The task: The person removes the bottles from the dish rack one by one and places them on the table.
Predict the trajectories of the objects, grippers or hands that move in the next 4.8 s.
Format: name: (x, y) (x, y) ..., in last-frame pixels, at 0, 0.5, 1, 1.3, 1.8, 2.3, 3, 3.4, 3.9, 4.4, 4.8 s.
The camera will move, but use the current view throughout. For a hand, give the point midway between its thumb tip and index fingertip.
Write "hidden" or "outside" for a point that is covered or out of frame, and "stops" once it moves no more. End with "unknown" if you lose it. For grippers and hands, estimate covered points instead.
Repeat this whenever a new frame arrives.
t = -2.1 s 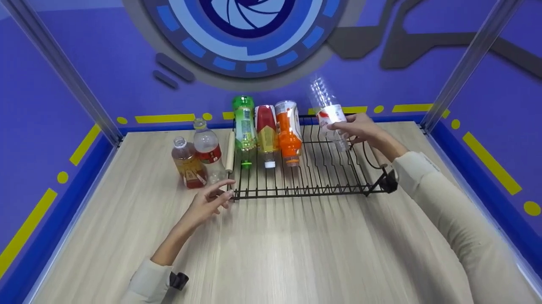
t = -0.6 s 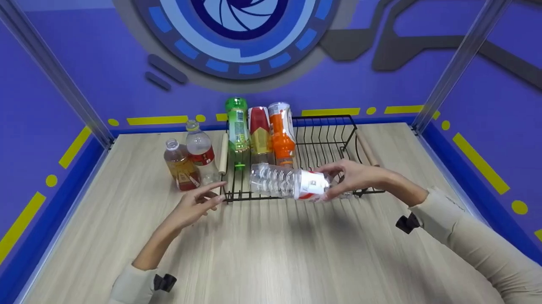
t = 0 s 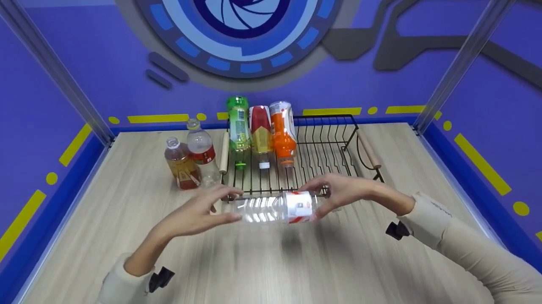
clear water bottle with white and red label: (279, 208) (278, 213) (280, 222) (280, 224) (281, 217) (280, 218) (238, 168) (202, 151) (140, 149) (126, 152) (132, 159)
left hand: (245, 207) (258, 218) (265, 228) (267, 234) (265, 222) (261, 223) (222, 192) (195, 180) (158, 173) (145, 172) (152, 174)
right hand: (308, 210) (308, 215) (305, 219) (305, 221) (313, 202) (352, 155) (376, 152) (370, 155) stops

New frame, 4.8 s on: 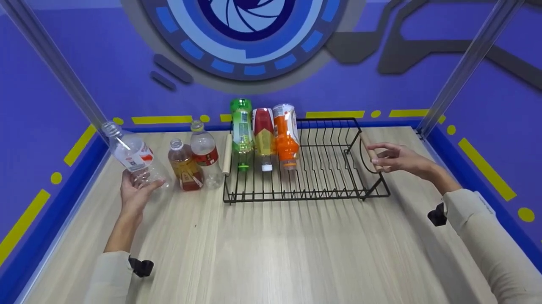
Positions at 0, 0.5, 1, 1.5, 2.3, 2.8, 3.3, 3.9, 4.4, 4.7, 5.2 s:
clear water bottle with white and red label: (135, 160) (156, 162) stops
orange and white labeled bottle: (286, 136) (286, 136) (286, 136) (286, 136) (286, 136) (286, 136) (286, 136) (286, 136) (286, 136) (287, 135) (295, 127)
left hand: (155, 175) (165, 177) (165, 180) (163, 193) (228, 186) (232, 187) stops
right hand: (372, 158) (373, 158) (373, 158) (374, 157) (374, 156) (362, 146) (321, 136) (300, 153) (290, 160) (291, 155) (307, 145)

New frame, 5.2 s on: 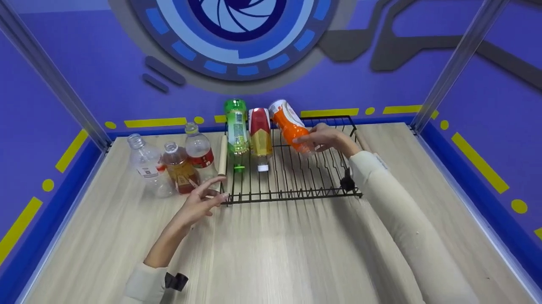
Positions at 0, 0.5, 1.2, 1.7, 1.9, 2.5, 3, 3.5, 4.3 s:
orange and white labeled bottle: (290, 127) (311, 129) (314, 155) (304, 185) (303, 193) (287, 210) (281, 215) (280, 220) (273, 216)
left hand: (229, 190) (228, 189) (229, 189) (229, 189) (226, 188) (246, 196) (264, 217) (268, 225) (259, 220)
right hand: (302, 144) (323, 143) (333, 165) (324, 191) (324, 197) (310, 211) (305, 215) (303, 219) (320, 192)

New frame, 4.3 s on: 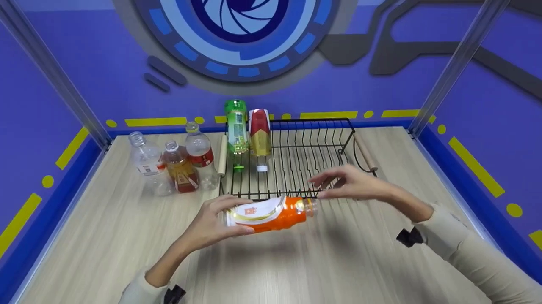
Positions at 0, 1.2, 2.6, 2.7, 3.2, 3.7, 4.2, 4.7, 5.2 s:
orange and white labeled bottle: (271, 215) (157, 187) (113, 179) (114, 177) (125, 174) (128, 173) stops
left hand: (257, 219) (157, 206) (126, 191) (129, 188) (137, 190) (134, 190) (141, 200) (210, 196) (232, 194)
right hand: (318, 193) (380, 154) (367, 159) (367, 159) (368, 159) (367, 159) (367, 160) (366, 160) (347, 140)

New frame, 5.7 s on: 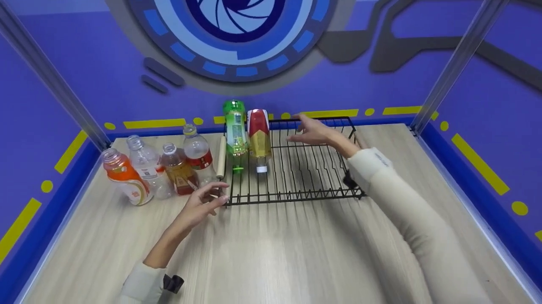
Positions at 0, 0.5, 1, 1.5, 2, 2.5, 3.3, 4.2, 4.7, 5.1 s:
red and gold bottle with white cap: (259, 139) (259, 139) (258, 139) (258, 138) (270, 139) (288, 144) (288, 187) (276, 221) stops
left hand: (231, 196) (231, 196) (230, 196) (231, 197) (231, 197) (231, 196) (230, 194) (255, 224) (268, 230) (271, 229)
right hand: (292, 131) (269, 142) (263, 151) (262, 149) (281, 144) (299, 149) (301, 189) (291, 220) (291, 224) (292, 225)

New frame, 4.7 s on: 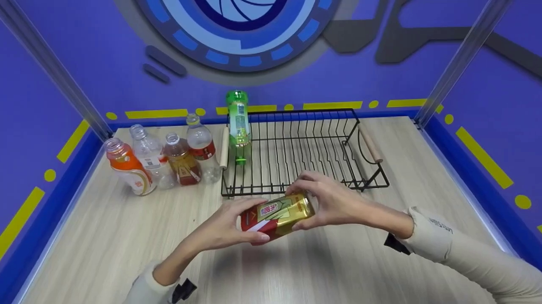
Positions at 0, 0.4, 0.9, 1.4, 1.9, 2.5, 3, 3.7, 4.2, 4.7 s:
red and gold bottle with white cap: (280, 215) (281, 216) (272, 214) (244, 218) (199, 201) (149, 193) (110, 199) (85, 195) (93, 184) (97, 173)
left hand: (272, 220) (275, 220) (263, 219) (238, 221) (192, 213) (145, 205) (111, 208) (92, 204) (100, 192) (105, 185)
right hand: (295, 215) (295, 216) (322, 174) (363, 151) (372, 152) stops

